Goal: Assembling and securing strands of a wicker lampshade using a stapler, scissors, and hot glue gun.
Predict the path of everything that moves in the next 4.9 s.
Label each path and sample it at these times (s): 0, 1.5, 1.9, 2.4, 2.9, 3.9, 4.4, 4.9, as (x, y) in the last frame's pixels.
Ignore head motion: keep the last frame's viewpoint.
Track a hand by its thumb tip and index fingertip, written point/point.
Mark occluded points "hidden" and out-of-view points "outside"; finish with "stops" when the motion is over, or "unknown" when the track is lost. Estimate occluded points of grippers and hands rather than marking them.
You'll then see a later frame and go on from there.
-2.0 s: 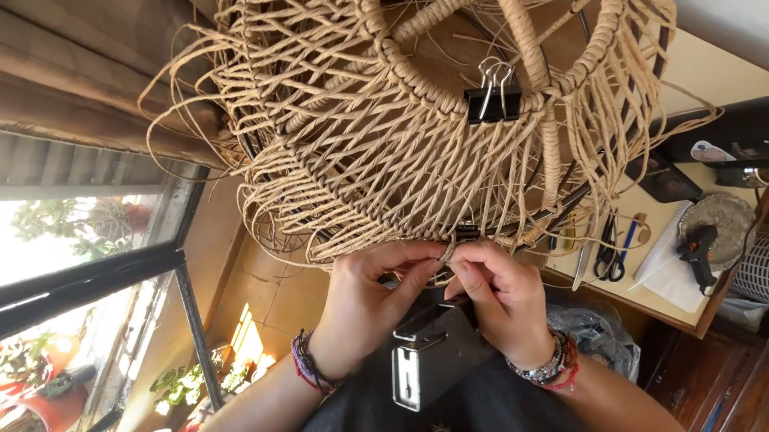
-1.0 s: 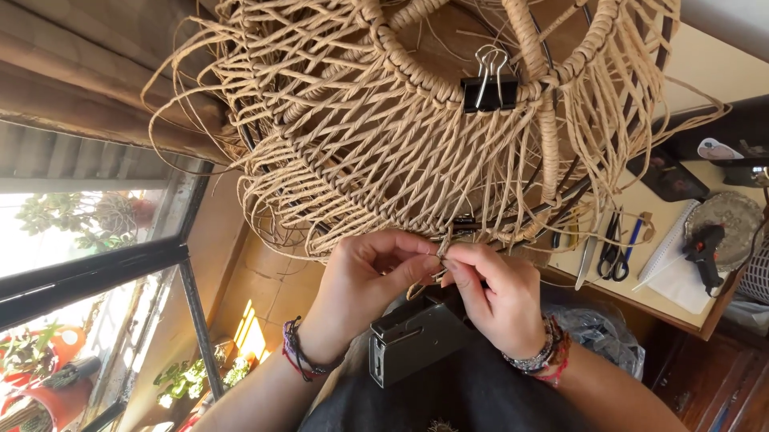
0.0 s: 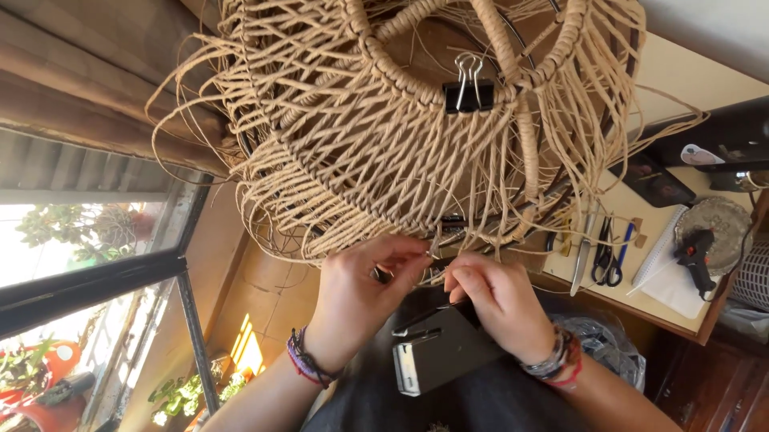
grey metal stapler: (445, 350) (480, 283) (471, 283) (473, 279) (475, 284) (489, 305) stops
left hand: (427, 262)/(425, 250) (415, 259)/(417, 263) (415, 259)/(414, 260) (414, 259)/(415, 260) (420, 260)/(419, 265) (428, 266)/(432, 247) (424, 263)/(426, 260) (421, 263)/(415, 256)
right hand: (458, 266)/(448, 290) (472, 301)/(472, 273) (460, 296)/(461, 269) (461, 296)/(462, 269) (462, 305)/(465, 267) (487, 322)/(478, 282) (489, 329)/(481, 286) (491, 330)/(481, 287)

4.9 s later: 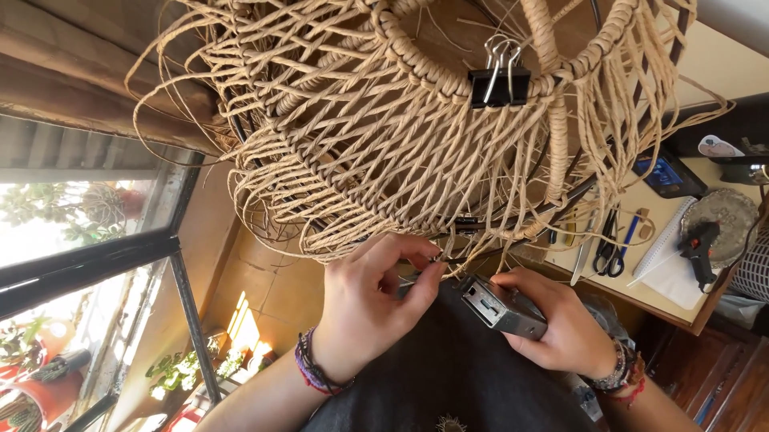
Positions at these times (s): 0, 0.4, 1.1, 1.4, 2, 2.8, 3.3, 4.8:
grey metal stapler: (502, 307) (536, 295) (521, 314) (523, 299) (519, 285) stops
left hand: (437, 265)/(431, 258) (438, 256)/(434, 256) (437, 254)/(438, 252) (429, 248)/(437, 253) (445, 249)/(439, 263) (430, 249)/(433, 251) (431, 248)/(436, 249) (430, 238)/(435, 237)
right hand: (502, 328)/(492, 283) (514, 317)/(490, 291) (534, 378)/(450, 263) (544, 352)/(451, 250) (541, 330)/(456, 259) (545, 322)/(447, 253) stops

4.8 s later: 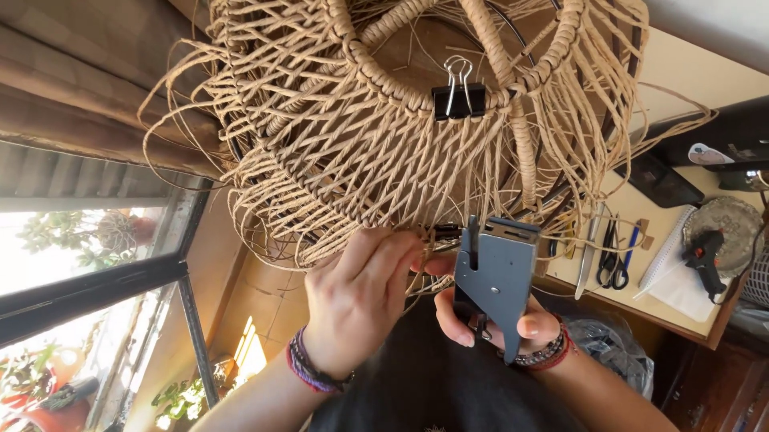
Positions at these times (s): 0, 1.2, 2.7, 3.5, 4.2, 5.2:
grey metal stapler: (495, 281) (522, 298) (465, 293) (467, 296) (491, 305) (555, 345)
left hand: (409, 244)/(414, 243) (419, 280)/(416, 268) (408, 257)/(408, 258) (413, 261)/(414, 265) (423, 265)/(428, 257) (426, 259)/(422, 251)
right hand: (525, 319)/(431, 259) (516, 334)/(491, 314) (453, 306)/(453, 277) (453, 320)/(456, 276) (481, 323)/(486, 281) (475, 338)/(454, 307)

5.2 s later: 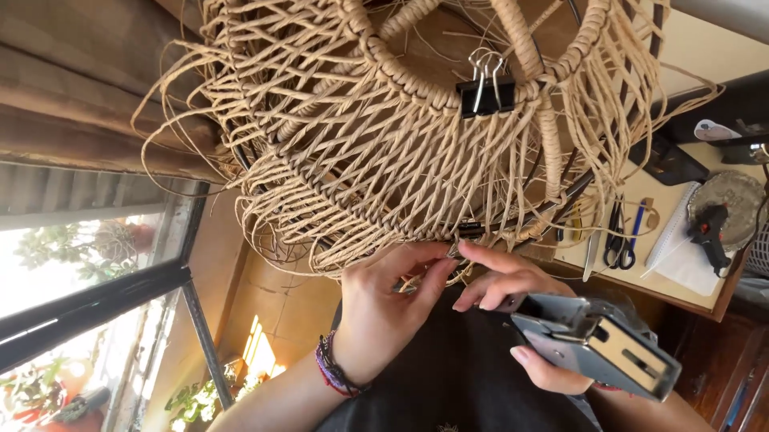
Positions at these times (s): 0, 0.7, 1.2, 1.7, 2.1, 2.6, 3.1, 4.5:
grey metal stapler: (595, 346) (544, 329) (455, 371) (458, 362) (452, 355) (477, 366) (508, 325) (493, 284)
left hand: (450, 261)/(446, 253) (452, 285)/(441, 265) (444, 271)/(447, 264) (447, 269)/(448, 267) (446, 266)/(451, 286) (425, 341)/(484, 316) (496, 368)/(486, 313) (439, 269)/(436, 271)
right hand: (510, 341)/(485, 310) (591, 368)/(499, 302) (471, 273)/(465, 264) (471, 261)/(462, 266) (464, 261)/(458, 263) (489, 268)/(479, 307) (499, 327)/(484, 285) (485, 300)/(479, 269)

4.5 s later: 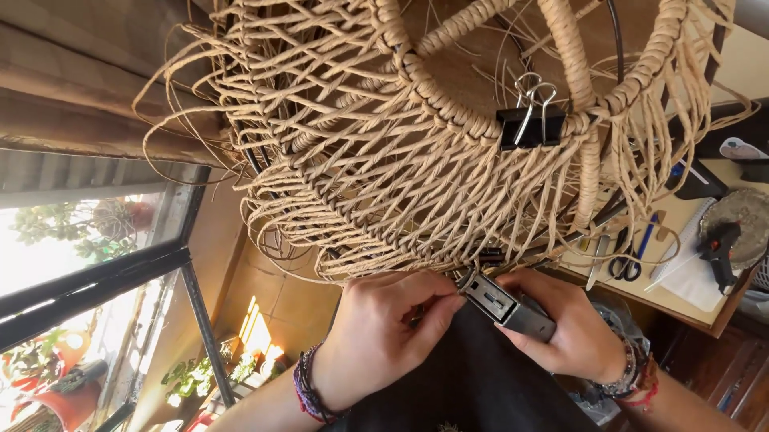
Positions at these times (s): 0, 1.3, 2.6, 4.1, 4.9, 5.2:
grey metal stapler: (507, 307) (525, 316) (599, 348) (585, 218) (592, 222) (592, 222)
yellow and black pliers: (588, 233) (588, 233) (588, 233) (624, 292) (645, 290) (632, 333)
left hand: (458, 300)/(453, 300) (463, 307)/(465, 277) (611, 381)/(631, 378) (657, 290)/(622, 256) (607, 429)/(635, 413) (470, 317)/(469, 299)
right hand: (498, 324)/(493, 289) (520, 341)/(517, 294) (592, 378)/(585, 361) (585, 257)/(584, 241) (634, 305)/(620, 326) (637, 355)/(623, 314)

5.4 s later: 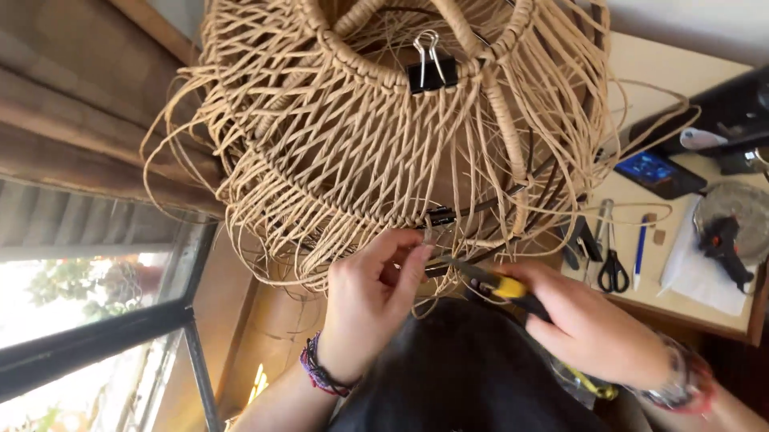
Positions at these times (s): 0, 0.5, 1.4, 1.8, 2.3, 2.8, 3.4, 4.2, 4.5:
yellow and black pliers: (500, 286) (478, 256) (479, 262) (546, 291) (689, 300) (721, 266) (689, 245) outside outside
small brown paper strip: (649, 218) (649, 218) (649, 218) (649, 218) (649, 218) (693, 216) outside (767, 254) (768, 258)
left hand: (426, 251)/(427, 245) (421, 246)/(419, 248) (425, 258)/(417, 266) (481, 263)/(472, 278) (698, 274)/(686, 277) (652, 220)/(657, 211) (763, 213)/(761, 203) (764, 241)/(760, 247) (760, 254)/(755, 258)
right hand: (528, 313)/(493, 270) (506, 289)/(473, 254) (500, 293)/(479, 249) (552, 319)/(523, 271) (642, 315)/(646, 310) (665, 293)/(696, 273) (640, 268)/(673, 246) (726, 267)/(756, 242) (746, 255)/(738, 238)

